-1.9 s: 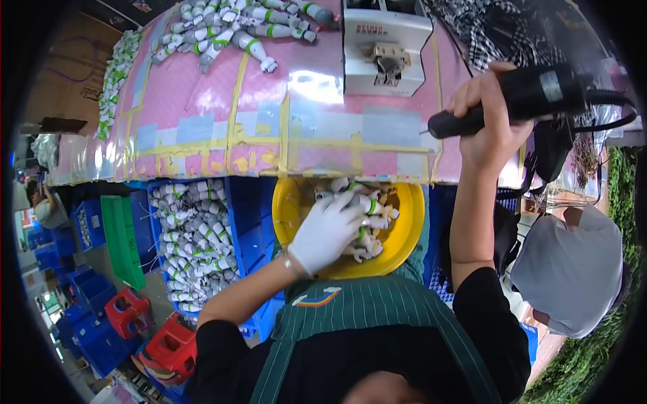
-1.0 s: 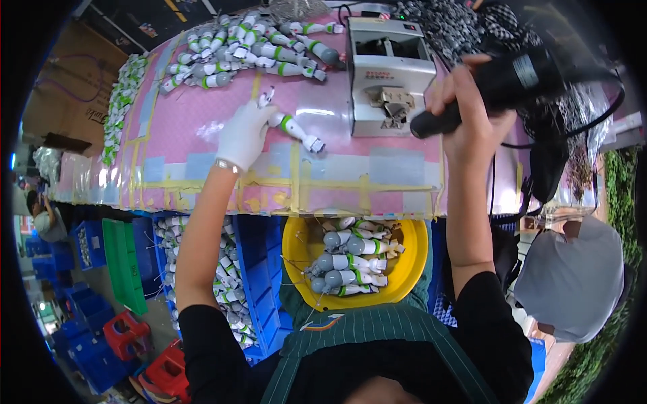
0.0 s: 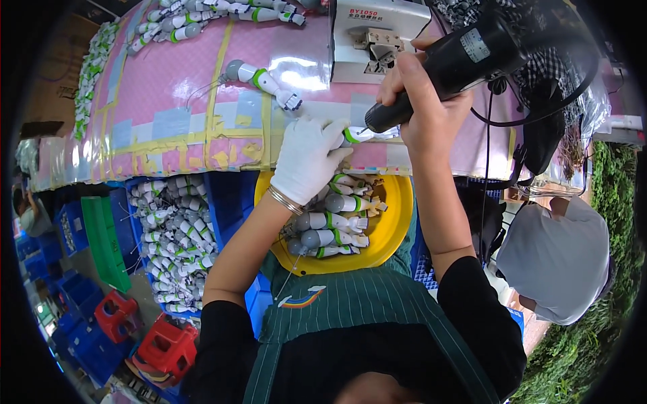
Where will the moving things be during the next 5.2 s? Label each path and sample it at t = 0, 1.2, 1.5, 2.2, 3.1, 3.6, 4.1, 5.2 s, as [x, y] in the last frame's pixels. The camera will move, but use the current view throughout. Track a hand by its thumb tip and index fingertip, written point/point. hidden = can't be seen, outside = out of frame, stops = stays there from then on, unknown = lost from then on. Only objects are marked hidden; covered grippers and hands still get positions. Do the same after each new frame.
black electric screwdriver: [447, 71] [434, 88] [460, 75] [440, 24] [423, 88] [424, 88] [426, 95] outside
white, grey and green toy figure: [351, 134] [352, 135] [353, 169] [344, 203] [344, 203] [344, 203] [344, 203] hidden
white, grey and green toy figure: [260, 79] [260, 79] [260, 79] [326, 136] [348, 135] [349, 134] [349, 136] [344, 186]
white, grey and green toy figure: [260, 14] [260, 14] [260, 14] [260, 14] hidden hidden hidden [272, 23]
left hand: [346, 152]/[346, 125] [351, 148]/[343, 129] [350, 180]/[344, 150] [313, 146]/[320, 123] [341, 151]/[345, 124] [342, 150]/[343, 125] [340, 152]/[340, 128] [249, 14]/[253, 12]
right hand: [400, 59]/[409, 41] [383, 75]/[392, 71] [419, 60]/[422, 37] [401, 7]/outside [369, 85]/[382, 69] [374, 85]/[382, 70] [376, 84]/[384, 81] outside

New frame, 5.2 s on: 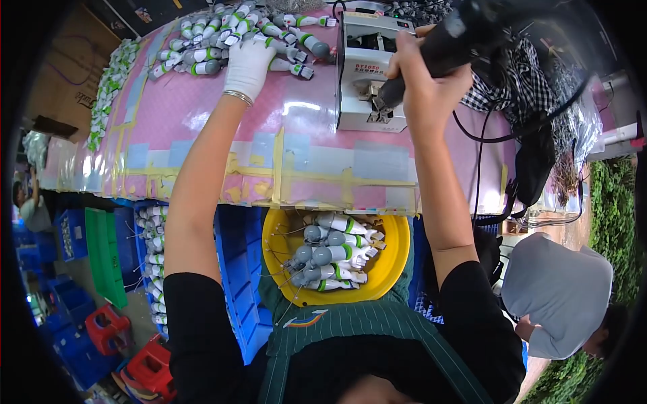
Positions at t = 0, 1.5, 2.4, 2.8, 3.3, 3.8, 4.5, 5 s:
black electric screwdriver: [440, 53] [413, 128] [409, 127] [467, 73] [441, 58] [429, 117] [424, 115] [429, 117]
white, grey and green toy figure: [285, 67] [348, 175] [344, 176] [343, 230] stops
white, grey and green toy figure: hidden [276, 61] [276, 61] [276, 61] [289, 109] [350, 180] stops
left hand: [264, 56]/[268, 54] [345, 188]/[346, 164] [344, 188]/[341, 171] [310, 138]/[307, 117] [273, 113]/[281, 96] [344, 190]/[346, 166] stops
right hand: [400, 35]/[413, 33] [370, 129]/[379, 115] [368, 118]/[377, 111] [436, 50]/[442, 46] [403, 47]/[412, 44] [387, 110]/[397, 93] [384, 109]/[394, 95] [388, 111]/[399, 97]

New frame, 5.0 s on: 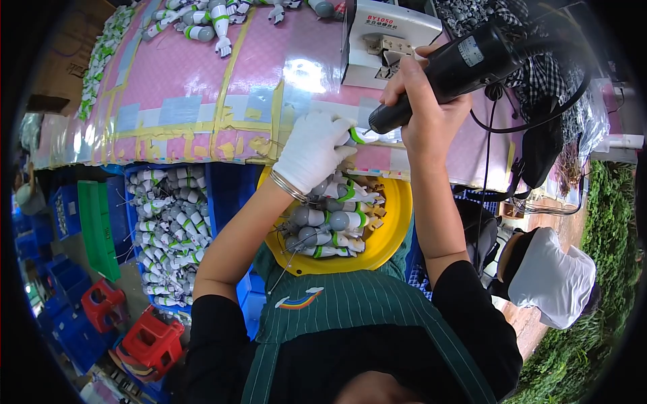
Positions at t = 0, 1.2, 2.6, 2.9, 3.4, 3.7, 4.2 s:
black electric screwdriver: [447, 75] [430, 88] [464, 60] [449, 76] [436, 95] [439, 102] [440, 96]
white, grey and green toy figure: [356, 135] [357, 131] [349, 190] stops
white, grey and green toy figure: [319, 6] hidden [333, 142] [356, 142] [360, 140] stops
left hand: [348, 149]/[351, 127] [353, 145]/[351, 124] [313, 151]/[317, 123] [348, 157]/[353, 131] [355, 155]/[352, 133] [355, 156]/[352, 135] [356, 150]/[352, 131]
right hand: [403, 63]/[415, 51] [386, 77]/[398, 74] [423, 44]/[436, 34] [403, 67]/[416, 52] [388, 88]/[400, 72] [395, 93]/[403, 85] [399, 82]/[408, 80]

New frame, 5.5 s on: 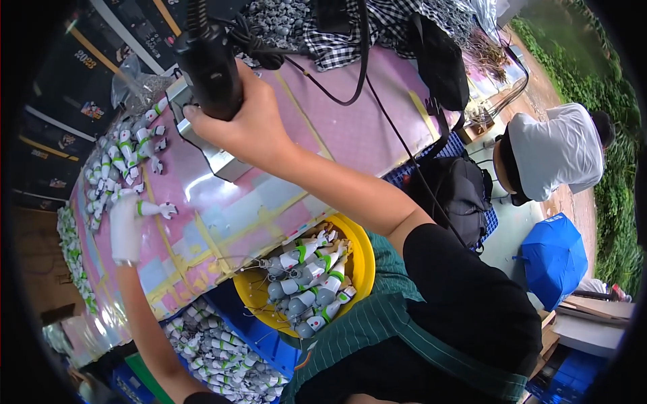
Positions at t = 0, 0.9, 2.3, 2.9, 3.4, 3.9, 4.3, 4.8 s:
black electric screwdriver: [212, 76] [259, 138] [252, 152] [214, 79] [239, 97] [246, 143] [244, 150] [257, 170]
white, grey and green toy figure: [144, 208] [255, 223] [270, 227] [299, 279] stops
white, grey and green toy figure: [115, 230] [115, 230] [115, 230] [116, 221] [174, 255] [260, 224] [263, 221] [267, 218]
left hand: [140, 217]/[138, 201] [272, 226]/[256, 209] [281, 238]/[268, 225] [124, 206]/[114, 212] [186, 260]/[170, 248] [271, 231]/[255, 212] [271, 231]/[256, 213] [272, 229]/[258, 218]
right hand: [186, 121]/[204, 86] [224, 162]/[225, 141] [224, 170]/[224, 149] [179, 94]/[189, 78] [204, 115]/[214, 101] [215, 173]/[215, 150] [215, 186]/[212, 165] [228, 198]/[229, 184]

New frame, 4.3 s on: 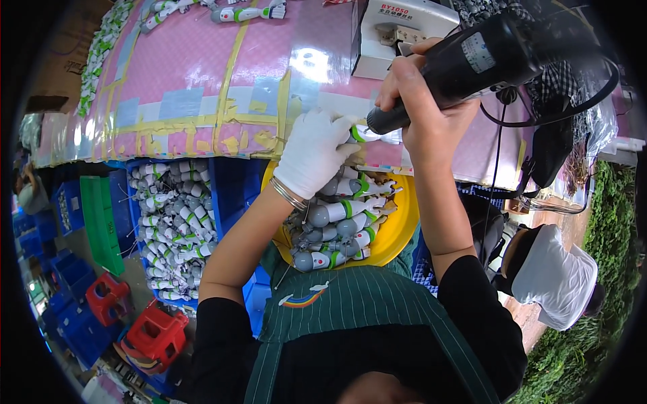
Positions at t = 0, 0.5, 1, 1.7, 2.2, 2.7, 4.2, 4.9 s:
black electric screwdriver: [455, 73] [442, 95] [442, 92] [482, 76] [506, 22] [466, 22] [456, 91] [516, 104]
white, grey and green toy figure: [358, 133] [359, 133] [359, 132] [378, 192] [378, 192] [378, 192] [378, 192] hidden
white, grey and green toy figure: hidden hidden hidden hidden [197, 253] [352, 138] [370, 130] [340, 166]
left hand: [352, 147]/[354, 121] [355, 146]/[351, 126] [355, 143]/[349, 130] [261, 203]/[250, 187] [202, 248]/[194, 251] [327, 156]/[342, 126] [365, 143]/[363, 119] [363, 231]/[362, 215]
right hand: [392, 68]/[405, 49] [385, 88]/[398, 79] [399, 77]/[407, 72] [480, 51]/[473, 33] outside outside/[446, 2] [409, 75]/[417, 76] [520, 77]/[509, 67]

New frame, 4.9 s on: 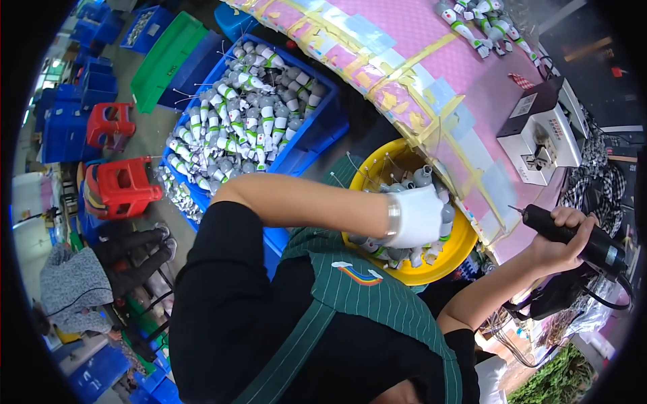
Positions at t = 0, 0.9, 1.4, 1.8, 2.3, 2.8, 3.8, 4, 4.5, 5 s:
black electric screwdriver: [576, 236] [577, 232] [602, 200] [601, 176] [593, 160] [575, 202] [553, 191] [549, 197] [549, 188] [596, 181]
white, grey and green toy figure: hidden [264, 115] [257, 69] [438, 55] [420, 83] [467, 169] [467, 176] [467, 177] [467, 174] [453, 217]
white, grey and green toy figure: hidden [275, 110] [268, 63] [449, 49] [454, 100] stops
left hand: [414, 246]/[421, 234] [258, 124]/[277, 114] [244, 51]/[256, 33] [422, 49]/[427, 31] [403, 81]/[417, 62] [447, 167]/[475, 162] [454, 177]/[472, 169] [454, 181]/[468, 168] [455, 174]/[470, 166] [483, 214]/[502, 198]
right hand: [590, 222]/[587, 213] [586, 214]/[588, 203] [606, 178]/[608, 176] [604, 149]/[606, 153] [588, 132]/[585, 144] [566, 171]/[572, 168] [527, 162]/[539, 160] [525, 164]/[536, 164] [532, 155]/[538, 159] [605, 158]/[605, 163]

